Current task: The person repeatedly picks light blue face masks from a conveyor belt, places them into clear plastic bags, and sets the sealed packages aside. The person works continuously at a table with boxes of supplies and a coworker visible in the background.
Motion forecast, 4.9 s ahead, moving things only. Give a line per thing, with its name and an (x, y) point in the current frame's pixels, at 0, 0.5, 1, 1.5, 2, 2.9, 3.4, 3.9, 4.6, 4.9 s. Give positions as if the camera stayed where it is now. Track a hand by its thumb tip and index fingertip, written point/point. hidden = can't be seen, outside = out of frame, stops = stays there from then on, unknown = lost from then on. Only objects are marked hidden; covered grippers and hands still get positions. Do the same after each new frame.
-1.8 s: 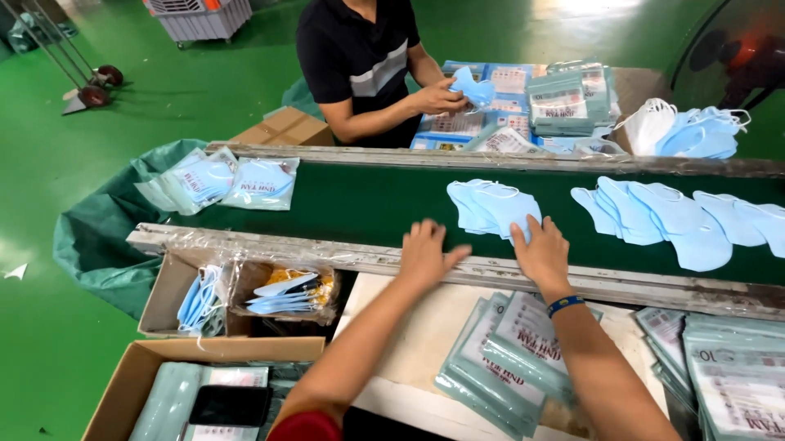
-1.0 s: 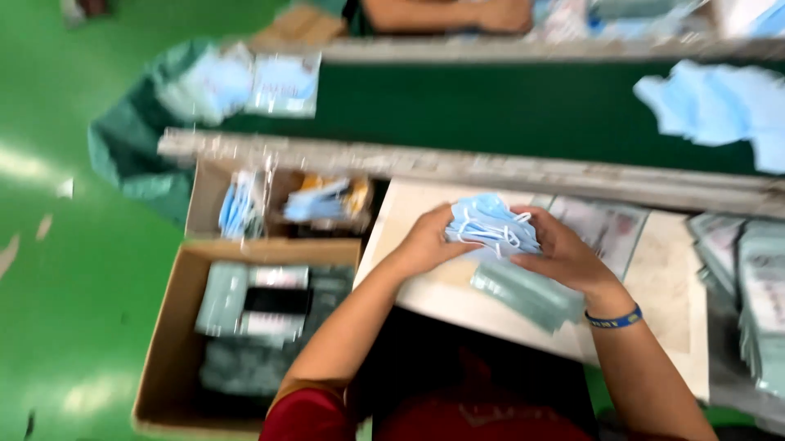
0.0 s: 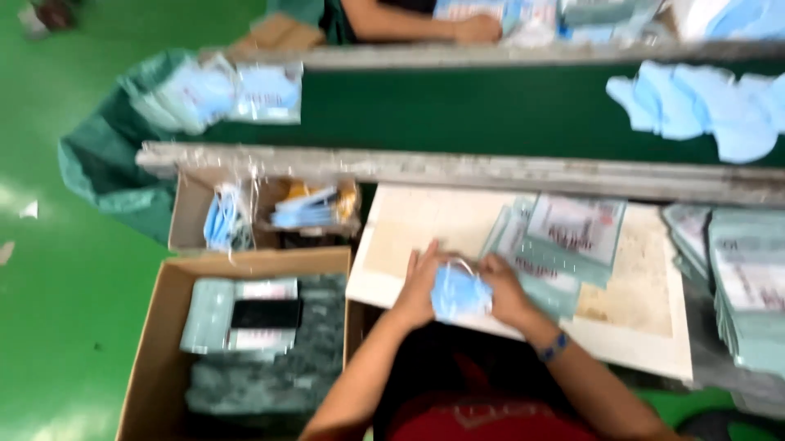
stack of light blue face masks: (461, 292) (470, 293) (486, 316) (509, 357) (486, 287) (514, 341) (525, 350) (465, 202) (293, 108) (293, 108)
clear printed plastic bag: (574, 235) (574, 235) (567, 234) (521, 252) (527, 278) (511, 333) (523, 338) (457, 198) (298, 110) (298, 110)
stack of light blue face masks: hidden hidden hidden hidden (541, 123) (541, 123) (541, 123) (541, 123) (568, 107) (568, 111)
left hand: (457, 299)/(449, 258) (462, 324)/(459, 280) (471, 313)/(476, 281) (497, 357)/(498, 338) (468, 292)/(470, 275) (502, 350)/(497, 339) (511, 316)/(507, 310) (393, 210)/(399, 204) (553, 106)/(513, 112) (553, 116)/(522, 96)
right hand: (464, 292)/(456, 263) (460, 318)/(457, 300) (564, 264)/(570, 263) (531, 263)/(533, 255) (525, 269)/(514, 263) (518, 349)/(506, 321) (530, 318)/(525, 313) (569, 217)/(572, 194) (588, 137)/(620, 116) (613, 124)/(615, 122)

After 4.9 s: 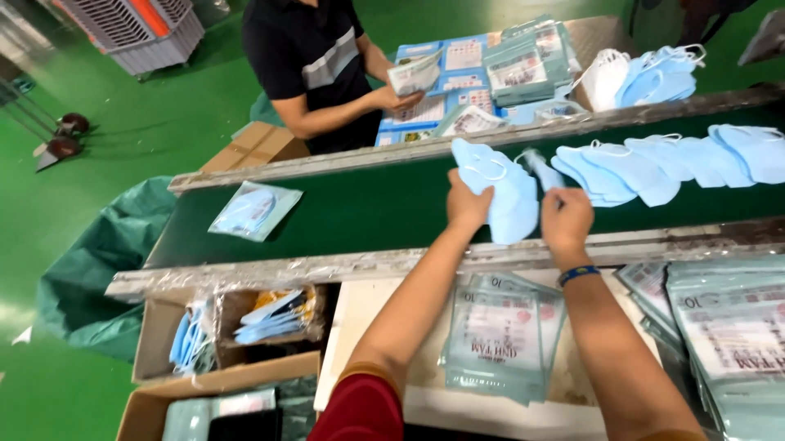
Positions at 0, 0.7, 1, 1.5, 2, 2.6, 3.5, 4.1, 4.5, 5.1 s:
stack of light blue face masks: (500, 190) (433, 336) (399, 356) (393, 379) (392, 378) (411, 377) outside (427, 389) (431, 362) outside
clear printed plastic bag: (497, 339) (497, 339) (497, 339) (497, 339) (497, 339) (497, 339) (477, 327) (490, 366) (481, 338) outside
left hand: (494, 190)/(463, 174) (447, 352)/(433, 311) (410, 373)/(394, 320) (408, 383)/(396, 337) (409, 382)/(399, 344) (413, 423)/(409, 349) outside (429, 386)/(436, 360) (446, 355)/(448, 347) outside
right hand: (548, 194)/(550, 191) (482, 337)/(479, 289) (430, 386)/(426, 328) (421, 388)/(416, 322) (417, 384)/(412, 351) (426, 409)/(421, 377) (491, 366)/(481, 348) (486, 350)/(475, 341) (456, 362)/(456, 331) outside/(470, 418)

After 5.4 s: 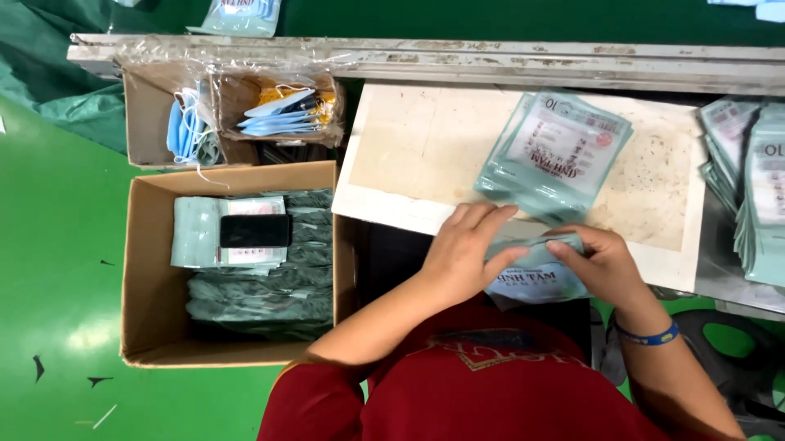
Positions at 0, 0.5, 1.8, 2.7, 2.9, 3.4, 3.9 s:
stack of light blue face masks: (536, 278) (553, 290) outside stops
clear printed plastic bag: (536, 269) (555, 279) outside stops
clear printed plastic bag: (558, 153) (558, 153) (582, 158) (561, 152) stops
left hand: (520, 249)/(512, 215) (522, 259)/(512, 254) (434, 167)/(418, 143) (442, 180)/(431, 160) (444, 180)/(434, 160) (448, 175)/(439, 156) outside
right hand: (550, 250)/(544, 240) (586, 252)/(584, 245) (629, 202)/(620, 190) (709, 4)/outside outside outside outside

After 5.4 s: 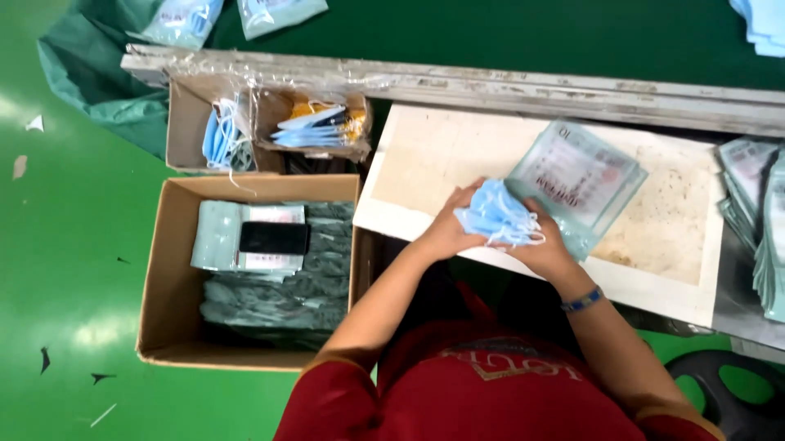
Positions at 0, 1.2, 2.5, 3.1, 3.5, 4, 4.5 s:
stack of light blue face masks: (499, 214) (488, 228) (508, 284) (537, 283) (516, 231) (536, 206) (549, 284)
clear printed plastic bag: (574, 181) (574, 181) (581, 183) (585, 176) (585, 232) (593, 198) (550, 273)
left hand: (493, 243)/(495, 197) (473, 249)/(475, 199) (489, 277)/(501, 257) (532, 282)/(544, 266) (506, 229)/(512, 209) (521, 221)/(534, 220) (530, 281)/(525, 273)
right hand: (494, 245)/(502, 214) (494, 258)/(492, 209) (554, 230)/(557, 228) (569, 185)/(554, 179) (570, 213)/(562, 200) (531, 235)/(540, 195) (556, 273)/(551, 258)

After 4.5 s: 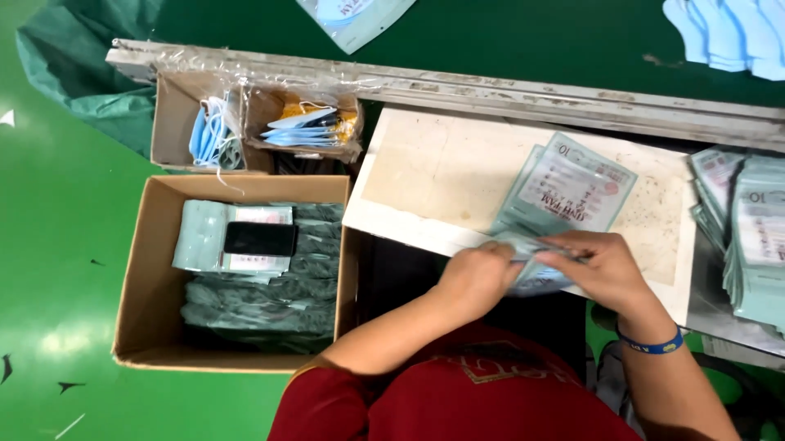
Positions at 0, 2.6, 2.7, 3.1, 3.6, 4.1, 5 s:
stack of light blue face masks: (537, 274) outside stops
clear printed plastic bag: (537, 263) outside stops
stack of light blue face masks: (724, 33) (724, 33) (724, 33) (724, 33) outside outside (551, 90)
left hand: (516, 272)/(511, 264) (443, 170)/(443, 156) (443, 171)/(443, 157) (441, 180)/(441, 167) (442, 184)/(441, 171) (457, 152)/(452, 137) (518, 134)/(522, 85)

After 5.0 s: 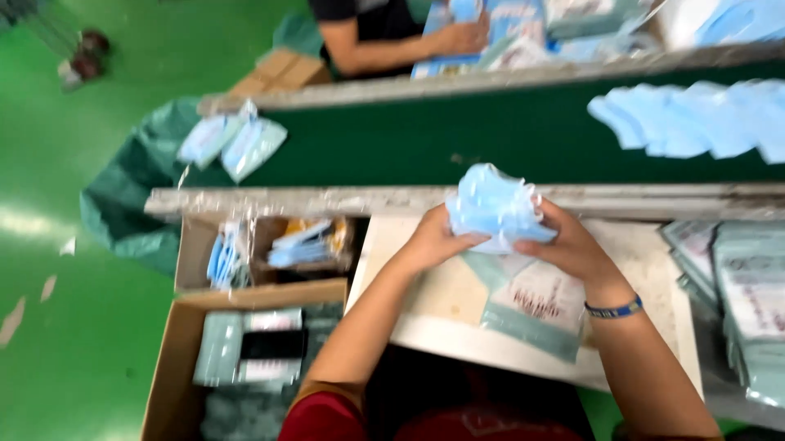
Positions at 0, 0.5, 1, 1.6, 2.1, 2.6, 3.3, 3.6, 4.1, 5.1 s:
stack of light blue face masks: (494, 211) (416, 321) (403, 330) (436, 350) (436, 360) (433, 366) (395, 303) (427, 303) (496, 385) (515, 423)
clear printed plastic bag: (550, 272) (550, 272) (550, 272) (492, 254) (493, 261) (487, 264) (517, 297) (508, 288) (516, 382) (532, 382)
left hand: (484, 241)/(480, 200) (458, 332)/(445, 279) (427, 353)/(423, 317) (459, 357)/(471, 298) (473, 376)/(488, 338) (474, 377)/(488, 344) (455, 297)/(456, 287) (479, 312)/(486, 299) (520, 397)/(527, 389) (518, 363)/(512, 345)
right hand: (518, 244)/(517, 204) (461, 321)/(455, 295) (458, 319)/(451, 295) (478, 302)/(481, 295) (484, 307)/(490, 301) (478, 288)/(474, 274) (459, 306)/(459, 275) (474, 327)/(470, 289) (516, 390)/(505, 351) (537, 362)/(535, 349)

